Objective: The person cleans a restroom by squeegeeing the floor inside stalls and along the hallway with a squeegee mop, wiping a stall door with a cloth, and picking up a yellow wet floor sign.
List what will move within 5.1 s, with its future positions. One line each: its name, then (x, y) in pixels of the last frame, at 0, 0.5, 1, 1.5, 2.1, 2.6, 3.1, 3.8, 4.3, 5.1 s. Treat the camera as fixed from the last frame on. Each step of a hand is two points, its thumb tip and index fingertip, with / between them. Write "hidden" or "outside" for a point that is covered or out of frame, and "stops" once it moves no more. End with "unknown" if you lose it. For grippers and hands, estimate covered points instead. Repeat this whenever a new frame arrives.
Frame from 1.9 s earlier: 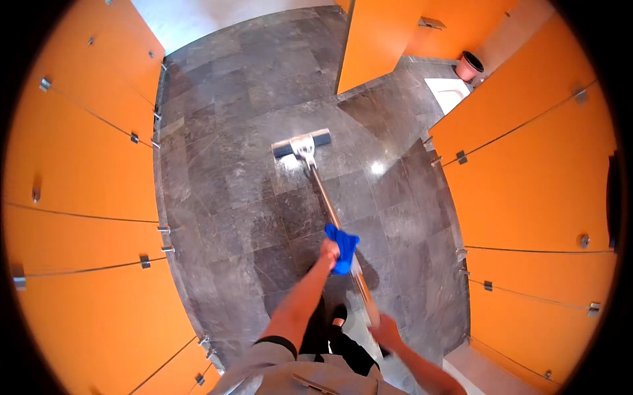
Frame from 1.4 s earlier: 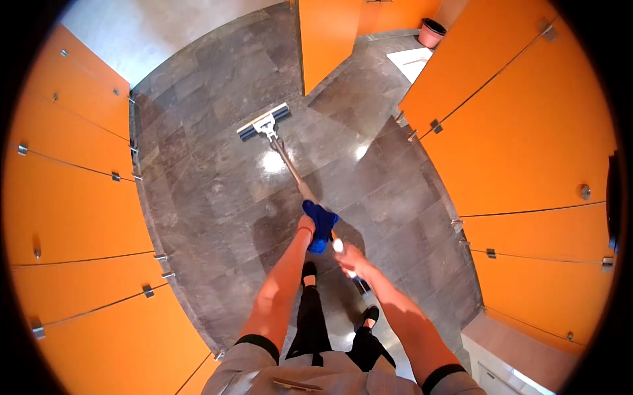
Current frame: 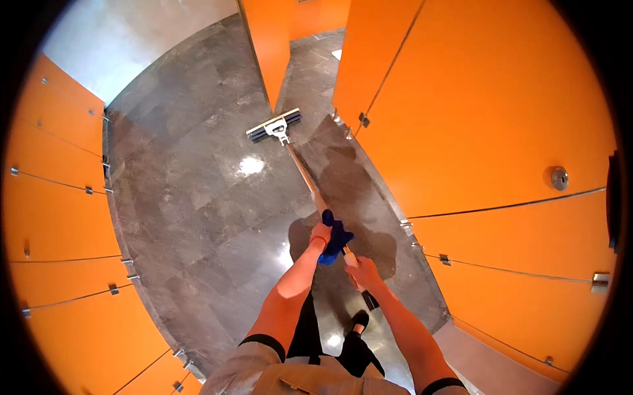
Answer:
long-handled squeegee mop: (313, 191) (387, 278) (379, 281) (389, 345) (371, 356) (374, 376) (249, 364) (288, 390) (216, 383) outside
blue cloth: (336, 239) (395, 305) (382, 308) (398, 363) (372, 363) outside (272, 370) outside (242, 386) outside
left hand: (338, 228)/(328, 225) (400, 294)/(392, 297) (390, 299)/(374, 298) (400, 354)/(392, 354) (375, 357)/(370, 357) outside (270, 368)/(265, 365) outside (234, 382)/(234, 383) outside
right hand: (348, 266)/(351, 268) (424, 366)/(426, 365) (390, 336)/(391, 336) outside (384, 393)/(385, 390) outside outside outside outside outside

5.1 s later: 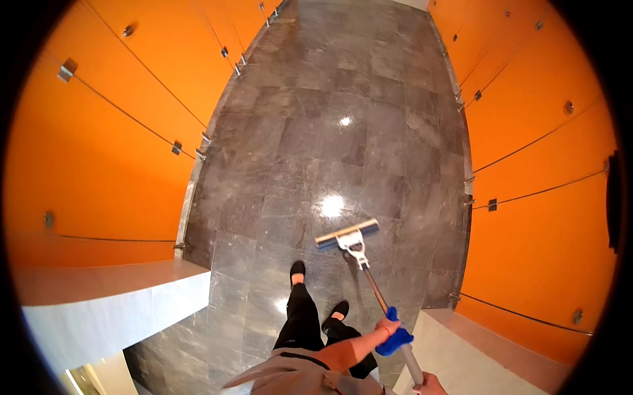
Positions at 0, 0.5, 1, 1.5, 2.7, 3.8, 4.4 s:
long-handled squeegee mop: (379, 294) (327, 277) (219, 252) (341, 323) (354, 392) outside (243, 359)
blue cloth: (396, 338) (361, 308) (238, 279) (357, 353) outside outside (249, 371)
left hand: (400, 322)/(391, 325) (357, 293)/(353, 297) (237, 263)/(235, 269) (360, 341)/(349, 341) outside outside (253, 367)/(249, 365)
right hand: (416, 383)/(414, 377) (400, 351)/(401, 344) (263, 305)/(267, 302) outside/(381, 391) outside outside outside

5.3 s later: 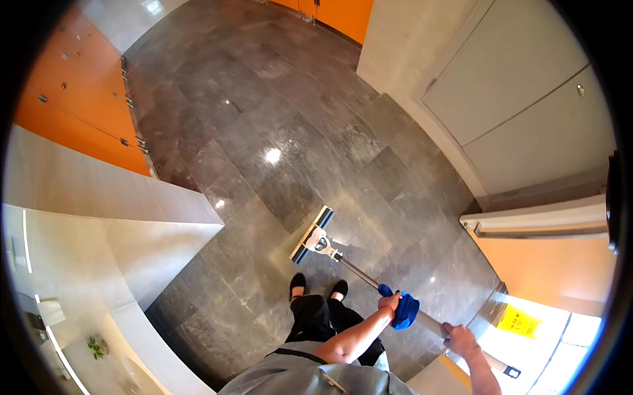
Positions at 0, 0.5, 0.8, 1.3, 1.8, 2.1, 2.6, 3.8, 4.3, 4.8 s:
long-handled squeegee mop: (371, 280) (269, 301) (201, 325) (321, 328) (381, 279) (388, 210) (388, 127) (448, 311) (367, 276) (391, 348)
blue cloth: (405, 310) (312, 309) (230, 335) (305, 323) (389, 321) (390, 248) (390, 163) (449, 344) (359, 295) (394, 365)
left hand: (399, 290)/(394, 298) (301, 298)/(309, 299) (226, 321)/(233, 321) (298, 312)/(305, 313) (396, 307)/(389, 310) (391, 237)/(386, 240) (393, 147)/(387, 153) (455, 330)/(443, 333) (366, 279)/(356, 286) (402, 354)/(399, 355)
right hand: (445, 341)/(444, 326) (342, 329)/(338, 322) (243, 344)/(244, 340) (343, 343)/(345, 340) (392, 377)/(393, 377) (409, 302)/(411, 307) (408, 174)/(411, 180) (481, 388)/(483, 386) (399, 338)/(398, 334) outside

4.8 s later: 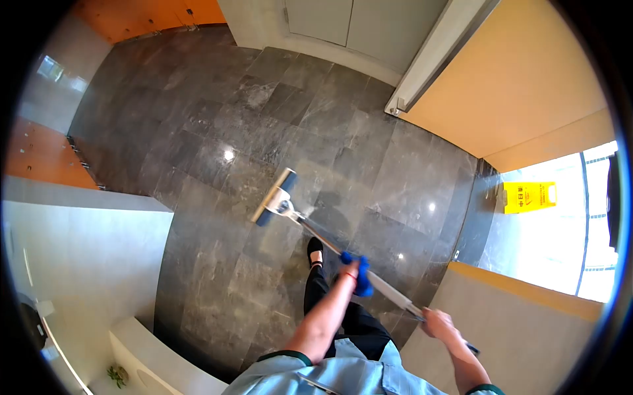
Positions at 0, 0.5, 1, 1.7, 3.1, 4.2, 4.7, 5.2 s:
long-handled squeegee mop: (334, 249) (365, 299) (211, 318) (294, 370) (258, 386) (368, 342) (377, 354) (384, 368)
blue cloth: (361, 276) (400, 316) (248, 326) (328, 377) (252, 370) (355, 359) (366, 373) outside
left hand: (362, 257)/(363, 262) (398, 295)/(401, 299) (236, 311)/(243, 314) (321, 362)/(328, 365) (243, 357)/(248, 358) (365, 354)/(357, 352) (377, 364)/(376, 366) (376, 393)/(368, 392)
right hand: (422, 323)/(424, 316) (468, 347)/(468, 342) (275, 357)/(278, 356) outside outside outside outside outside

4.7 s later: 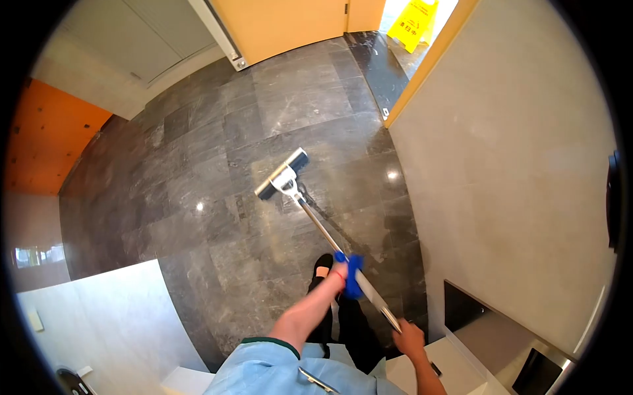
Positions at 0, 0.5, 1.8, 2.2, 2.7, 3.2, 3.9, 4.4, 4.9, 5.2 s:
long-handled squeegee mop: (331, 242) (384, 263) (390, 180) (408, 265) (379, 321) (258, 342) (270, 339) (305, 350) (180, 335) (184, 333)
blue cloth: (353, 276) (403, 314) (403, 228) (415, 308) (367, 360) outside (158, 369) (208, 359) (97, 341) (101, 321)
left hand: (356, 258)/(357, 262) (406, 298)/(400, 303) (407, 211)/(397, 212) (422, 296)/(409, 300) (388, 355)/(387, 339) outside/(186, 388) (143, 360)/(145, 356) (235, 375)/(232, 368) (114, 347)/(113, 345) (119, 331)/(119, 330)
right hand: (395, 332)/(400, 325) (428, 369)/(431, 366) (429, 293)/(430, 294) (437, 377)/(437, 373) (394, 358)/(393, 361) (258, 314)/(261, 314) (248, 335)/(246, 333) (314, 337)/(312, 338) (161, 331)/(161, 331) (175, 323)/(175, 322)

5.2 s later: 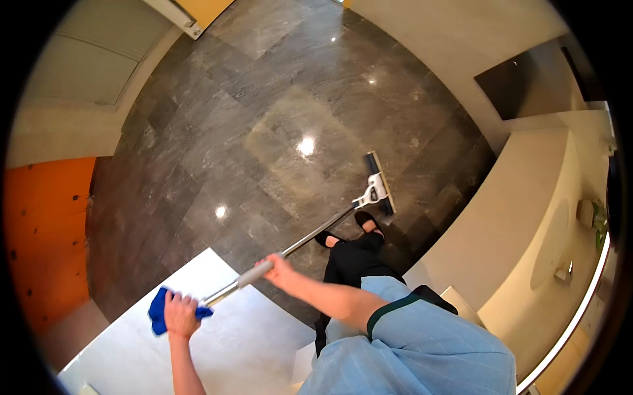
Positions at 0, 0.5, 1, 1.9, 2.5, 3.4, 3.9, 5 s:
long-handled squeegee mop: (288, 252) (447, 185) (333, 216) (279, 119) (322, 184) (411, 200) (425, 19) outside
blue cloth: (161, 311) (376, 212) (224, 292) (314, 194) (381, 181) (407, 219) (418, 51) outside
left hand: (195, 311)/(194, 309) (402, 210)/(399, 212) (257, 295)/(255, 290) (287, 172)/(304, 181) (362, 171)/(366, 180) (387, 223)/(393, 221) (399, 44)/(404, 53) outside
right hand: (268, 257)/(267, 257) (435, 190)/(434, 191) (316, 224)/(315, 228) (300, 155)/(297, 147) (456, 193)/(439, 181) (443, 148)/(437, 161) outside outside

